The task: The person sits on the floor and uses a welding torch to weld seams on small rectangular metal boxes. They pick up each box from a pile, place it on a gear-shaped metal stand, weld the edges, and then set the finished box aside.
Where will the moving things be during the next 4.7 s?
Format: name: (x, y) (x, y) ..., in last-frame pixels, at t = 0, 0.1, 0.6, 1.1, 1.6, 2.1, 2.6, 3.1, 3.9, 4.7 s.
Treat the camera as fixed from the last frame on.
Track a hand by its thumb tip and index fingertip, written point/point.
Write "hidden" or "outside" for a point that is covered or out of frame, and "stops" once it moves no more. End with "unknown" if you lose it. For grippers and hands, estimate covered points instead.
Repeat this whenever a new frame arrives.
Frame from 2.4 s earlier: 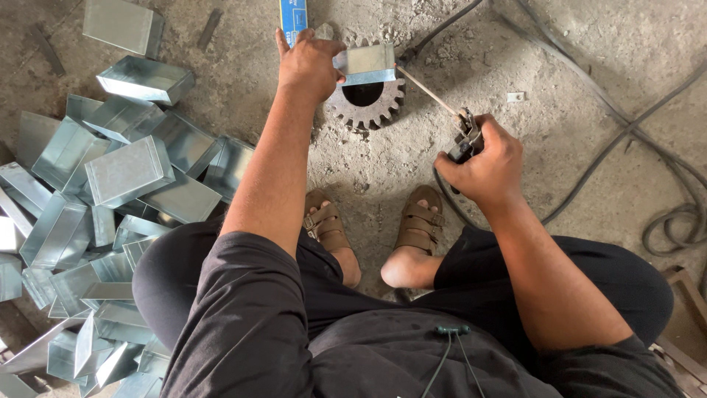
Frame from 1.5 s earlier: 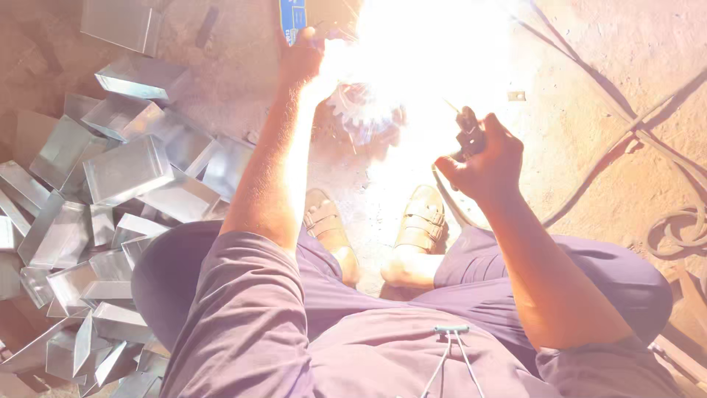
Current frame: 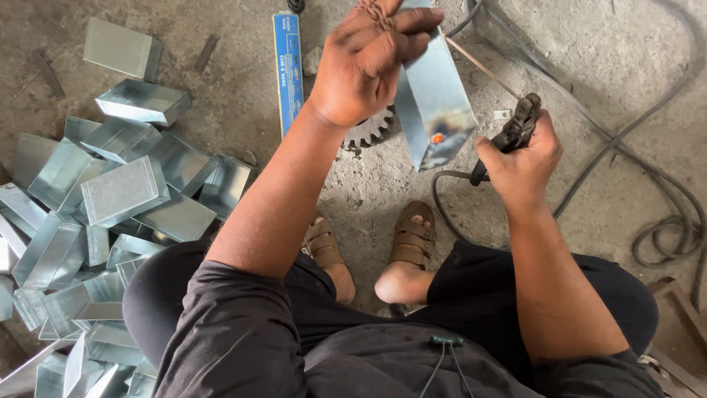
welding electrode holder with rod: (517, 124) (517, 123) (517, 121) (496, 131) (471, 140) (465, 145) (466, 143) (487, 133) (488, 133) (478, 134)
small rectangular metal box: (435, 94) (440, 97) (447, 101) (362, 78) (359, 84) (360, 85) (361, 84) (361, 83) (332, 110) (355, 99)
left hand: (415, 40)/(418, 44) (428, 44)/(423, 50) (441, 70)/(442, 70) (343, 69)/(341, 60) (334, 95)/(336, 81) (336, 95)/(333, 82) (333, 94)/(333, 82) (338, 94)/(331, 82) (344, 96)/(355, 95) (340, 107)/(346, 83)
right hand: (484, 136)/(511, 127) (480, 131)/(509, 128) (475, 124)/(512, 135) (466, 142)/(493, 135) (444, 154)/(470, 135) (443, 159)/(467, 134) (444, 158)/(467, 139) (454, 143)/(484, 132) (457, 146)/(487, 138) (448, 150)/(475, 137)

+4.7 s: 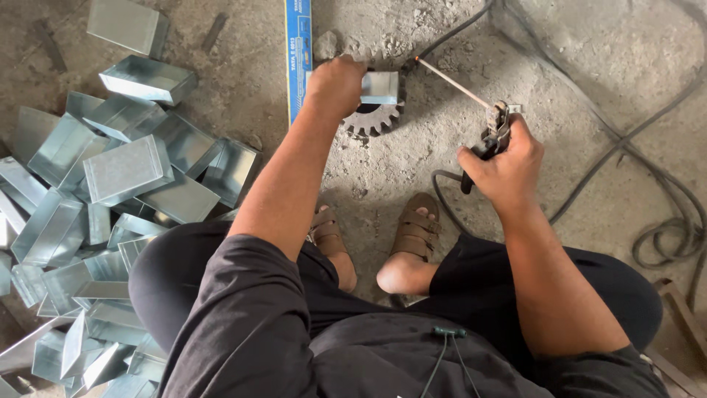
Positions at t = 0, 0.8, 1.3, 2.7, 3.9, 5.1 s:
welding electrode holder with rod: (496, 132) (465, 138) (464, 142) (470, 138) (485, 137) (491, 137)
left hand: (353, 94)/(361, 71) (338, 85)/(341, 82) (347, 94)/(348, 75) (343, 84)/(343, 69) (335, 64)/(337, 64) (342, 95)/(344, 90)
right hand: (463, 146)/(492, 134) (440, 151)/(463, 133) (441, 155)/(464, 136) (446, 150)/(468, 135) (456, 147)/(486, 132) (461, 149)/(488, 135)

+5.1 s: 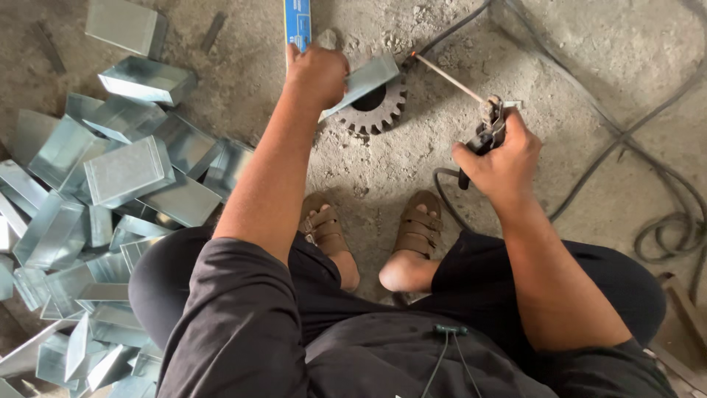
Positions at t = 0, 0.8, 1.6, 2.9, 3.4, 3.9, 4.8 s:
welding electrode holder with rod: (490, 128) (470, 130) (463, 136) (492, 118) (517, 121) (508, 124) (443, 95)
small rectangular metal box: (360, 84) (368, 87) (373, 84) (365, 99) outside outside outside
left hand: (339, 90)/(340, 85) (348, 93)/(353, 73) (350, 93)/(347, 73) (348, 102)/(347, 87) outside (278, 136)/(269, 104) (184, 205)/(180, 211)
right hand: (460, 141)/(487, 126) (445, 142)/(471, 126) (441, 149)/(466, 126) (460, 131)/(492, 121) (486, 126)/(512, 127) (475, 134)/(506, 132) (422, 123)/(445, 120)

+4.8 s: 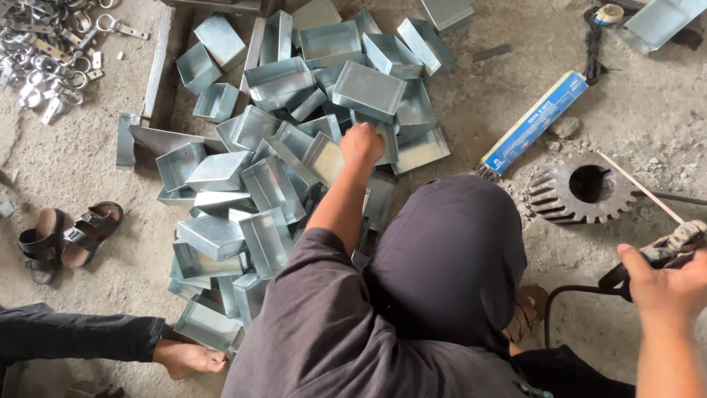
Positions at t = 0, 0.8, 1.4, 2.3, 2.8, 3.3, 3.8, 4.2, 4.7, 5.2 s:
welding electrode holder with rod: (669, 250) outside outside outside outside outside outside outside outside outside
small rectangular metal box: hidden (390, 101) (607, 199) (644, 201) (648, 202) (653, 197) (652, 200) (656, 205) (640, 197) (649, 188)
left hand: (379, 134)/(370, 134) (390, 123)/(386, 120) (583, 198)/(613, 181) (618, 196)/(633, 180) (621, 198)/(635, 179) (618, 186)/(620, 177) (620, 197)/(646, 174) (652, 206)/(655, 177) (671, 183)/(637, 174) (617, 184)/(673, 174)
right hand: (624, 251)/(647, 266) outside outside outside outside outside outside outside outside outside

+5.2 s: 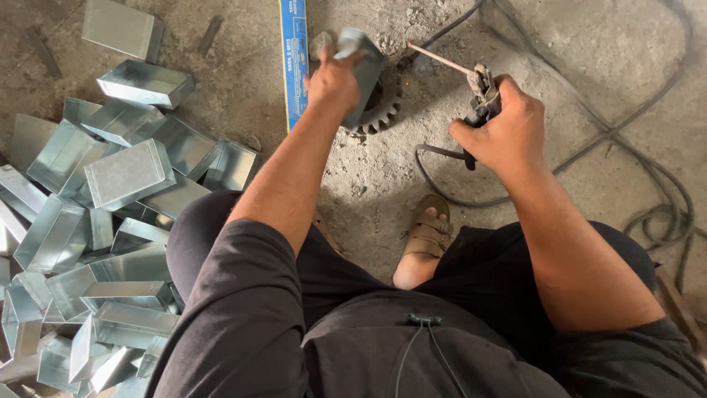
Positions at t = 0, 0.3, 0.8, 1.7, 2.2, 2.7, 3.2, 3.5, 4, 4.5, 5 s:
welding electrode holder with rod: (484, 96) (480, 100) (470, 105) (483, 96) (485, 96) (496, 99) (478, 102) (481, 103) (482, 106) (478, 106) (466, 107)
small rectangular metal box: (359, 75) (368, 78) (370, 78) (367, 73) (353, 52) (360, 69) (376, 104) (371, 104) (372, 104) (369, 82) (371, 80)
left hand: (338, 96)/(362, 49) (348, 86)/(371, 40) (347, 96)/(342, 79) (341, 54)/(352, 12) (347, 98)/(344, 71) (344, 100)/(352, 95) (354, 97)/(355, 103) (354, 87)/(354, 85) (359, 111)/(357, 88) (350, 92)/(358, 69) (357, 95)/(355, 62)
right hand: (459, 118)/(489, 106) (456, 120)/(485, 109) (450, 129)/(475, 112) (459, 116)/(485, 98) (462, 116)/(491, 104) (468, 119)/(494, 102) (454, 123)/(483, 108) (459, 124)/(485, 109) (462, 128)/(485, 109) (458, 127)/(482, 111) (446, 127)/(469, 105)

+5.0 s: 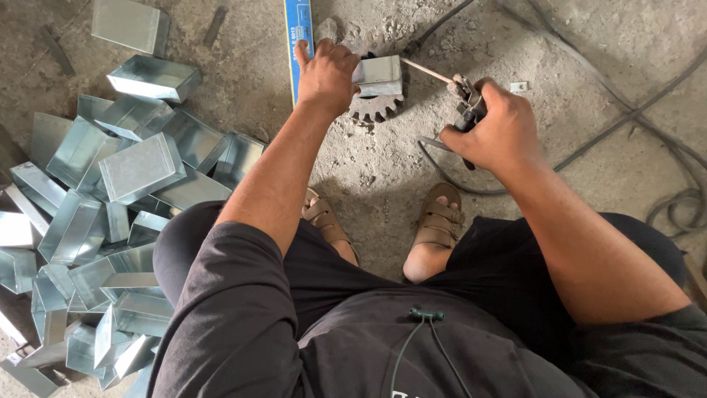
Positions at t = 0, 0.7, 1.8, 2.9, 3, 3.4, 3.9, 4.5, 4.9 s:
welding electrode holder with rod: (468, 104) (469, 104) (488, 94) (466, 114) (464, 113) (464, 113) (464, 110) (466, 113) (498, 92)
small rectangular metal box: (373, 77) (375, 79) (367, 96) (355, 59) stops
left hand: (359, 94)/(356, 59) (360, 90)/(351, 65) (358, 102)/(358, 90) (355, 62)/(344, 87) (357, 62)/(345, 87) (358, 61)/(344, 88) (359, 61)/(346, 88) stops
right hand: (449, 125)/(472, 101) (452, 126)/(473, 99) (462, 111)/(492, 97) (443, 134)/(473, 115) (444, 133)/(472, 117) (445, 134)/(472, 118) (446, 135)/(471, 113) (450, 137)/(471, 109) (471, 110)/(500, 96)

